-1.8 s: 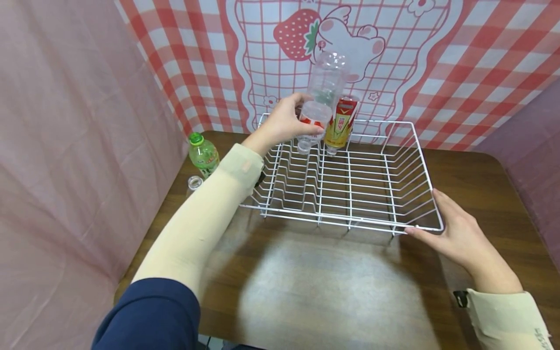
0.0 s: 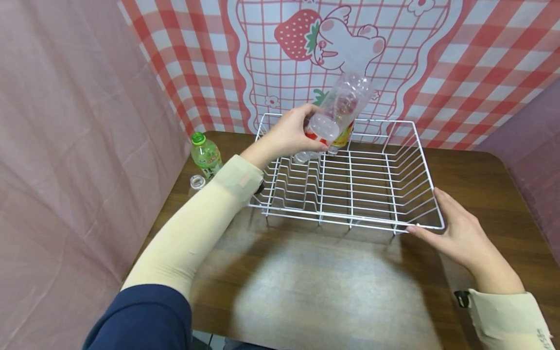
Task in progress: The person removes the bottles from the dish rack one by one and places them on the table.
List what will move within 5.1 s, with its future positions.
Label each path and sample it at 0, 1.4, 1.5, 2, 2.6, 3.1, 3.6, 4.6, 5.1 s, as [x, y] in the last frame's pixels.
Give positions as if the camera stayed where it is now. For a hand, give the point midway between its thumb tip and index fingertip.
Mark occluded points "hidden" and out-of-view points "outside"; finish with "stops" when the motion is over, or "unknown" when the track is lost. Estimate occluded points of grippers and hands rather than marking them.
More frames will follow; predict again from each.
clear plastic bottle with red and white label: [336, 115] [338, 129] [339, 131] [341, 139] [344, 149] [346, 157] [347, 163] [351, 172] [352, 175]
left hand: [330, 132] [330, 145] [331, 146] [332, 152] [335, 158] [337, 165] [339, 169] [342, 176] [342, 177]
right hand: [425, 207] [427, 199] [427, 199] [425, 194] [425, 189] [425, 181] [420, 174] [390, 170] [379, 170]

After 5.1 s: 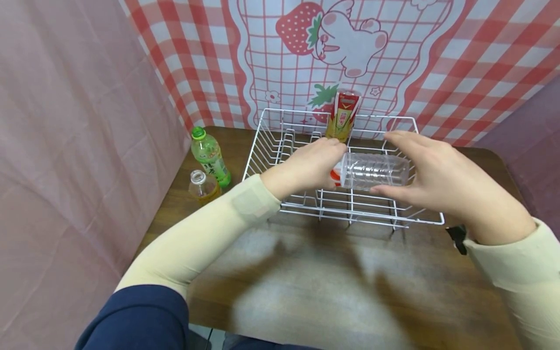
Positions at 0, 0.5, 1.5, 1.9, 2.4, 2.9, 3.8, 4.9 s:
clear plastic bottle with red and white label: [353, 171] [354, 174] [357, 176] [357, 176] [358, 176] [359, 175] [363, 173] [376, 169]
left hand: [343, 173] [342, 173] [348, 177] [348, 178] [348, 177] [350, 171] [345, 160] [334, 153]
right hand: [381, 166] [380, 168] [367, 180] [366, 179] [368, 182] [370, 183] [374, 183] [391, 181]

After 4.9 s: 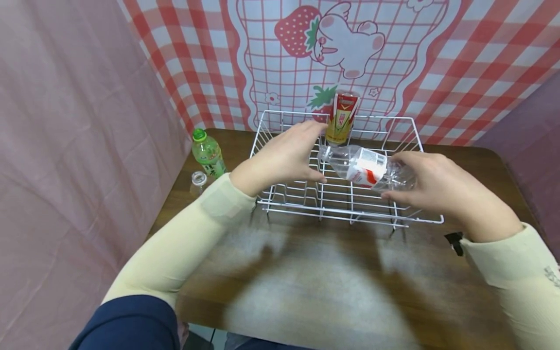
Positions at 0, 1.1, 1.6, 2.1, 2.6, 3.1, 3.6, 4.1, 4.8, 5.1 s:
clear plastic bottle with red and white label: [374, 169] [390, 161] [397, 158] [406, 155] [412, 153] [419, 150] [423, 148] [429, 148] [438, 146] [442, 145]
left hand: [332, 153] [316, 155] [307, 159] [296, 163] [287, 168] [281, 172] [276, 174] [272, 177] [268, 179] [266, 179]
right hand: [389, 180] [406, 176] [413, 174] [423, 171] [427, 169] [430, 168] [434, 166] [439, 165] [446, 163] [449, 162]

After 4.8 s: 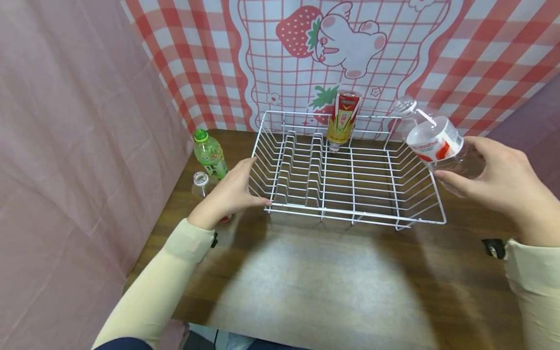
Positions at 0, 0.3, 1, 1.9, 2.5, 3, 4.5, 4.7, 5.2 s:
clear plastic bottle with red and white label: [440, 146] [445, 145] [455, 144] [467, 144] [475, 144] [479, 146] [472, 158] [470, 161] [466, 164]
right hand: [449, 163] [452, 162] [463, 160] [471, 163] [472, 164] [472, 163] [463, 173] [460, 176] [456, 180]

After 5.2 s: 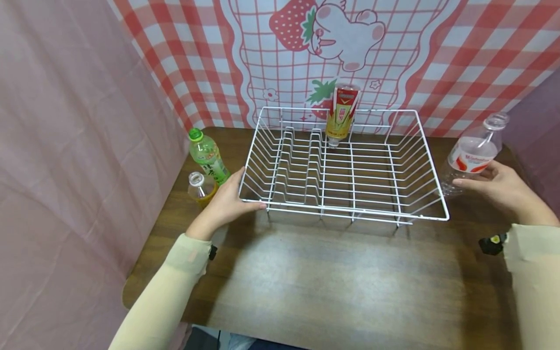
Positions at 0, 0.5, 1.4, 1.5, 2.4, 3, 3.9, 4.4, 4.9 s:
right hand: [460, 174] [460, 174] [456, 178] [456, 179] [468, 172] [475, 166] [491, 151] [499, 146] [505, 140]

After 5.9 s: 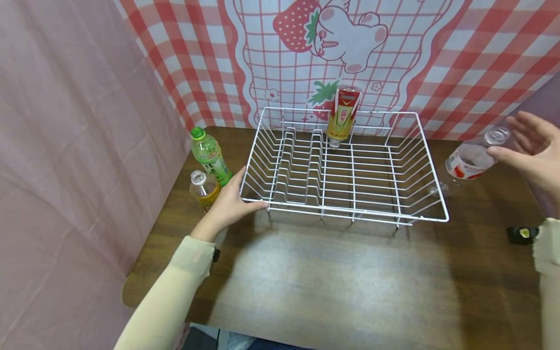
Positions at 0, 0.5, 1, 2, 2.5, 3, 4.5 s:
right hand: [507, 132] [509, 127] [496, 123] [489, 118] [468, 121] [449, 125] [413, 118]

